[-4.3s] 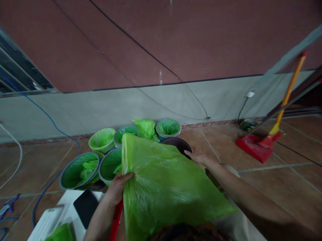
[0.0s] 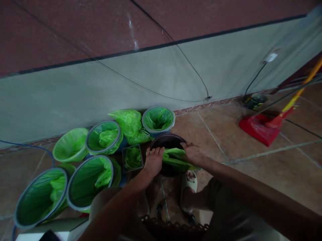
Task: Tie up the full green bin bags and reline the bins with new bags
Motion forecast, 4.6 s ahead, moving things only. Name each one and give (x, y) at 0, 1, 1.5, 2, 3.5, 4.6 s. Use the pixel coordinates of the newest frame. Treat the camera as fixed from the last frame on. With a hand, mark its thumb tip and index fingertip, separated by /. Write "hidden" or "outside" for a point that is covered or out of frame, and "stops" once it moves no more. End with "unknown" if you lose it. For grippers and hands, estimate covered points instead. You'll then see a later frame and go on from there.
green plastic bin bag: (175, 159) (175, 156) (175, 155) (168, 156) (170, 157) (171, 158)

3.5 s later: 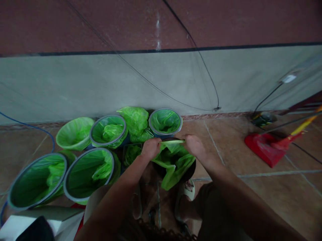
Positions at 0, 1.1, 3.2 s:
left hand: (160, 144)/(161, 145) (167, 146)/(167, 147) (151, 150)/(149, 153)
right hand: (183, 144)/(182, 143) (172, 146)/(168, 145) unknown

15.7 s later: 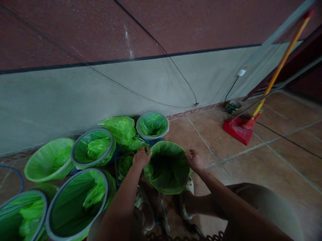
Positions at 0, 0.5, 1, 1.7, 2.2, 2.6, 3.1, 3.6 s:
left hand: (150, 153)/(143, 149) (151, 148)/(150, 151) (149, 155)/(149, 155) (149, 145)/(147, 144) (156, 149)/(155, 150) (154, 153)/(153, 151) (152, 147)/(147, 142) (151, 148)/(153, 149)
right hand: (186, 153)/(189, 151) (164, 139)/(165, 143) (167, 144)/(165, 145) (182, 163)/(185, 160) (163, 144)/(161, 145) (165, 148)/(162, 145) (181, 153)/(183, 149) (169, 139)/(170, 144)

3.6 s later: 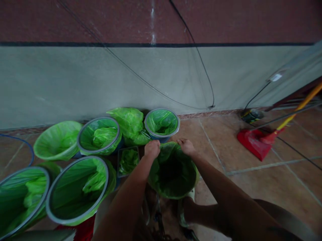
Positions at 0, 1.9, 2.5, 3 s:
left hand: (157, 147)/(159, 147) (153, 153)/(154, 150) (155, 146)/(150, 141) (152, 148)/(154, 148)
right hand: (178, 140)/(177, 145) (173, 150)/(174, 150) (187, 163)/(188, 162) (174, 143)/(173, 147)

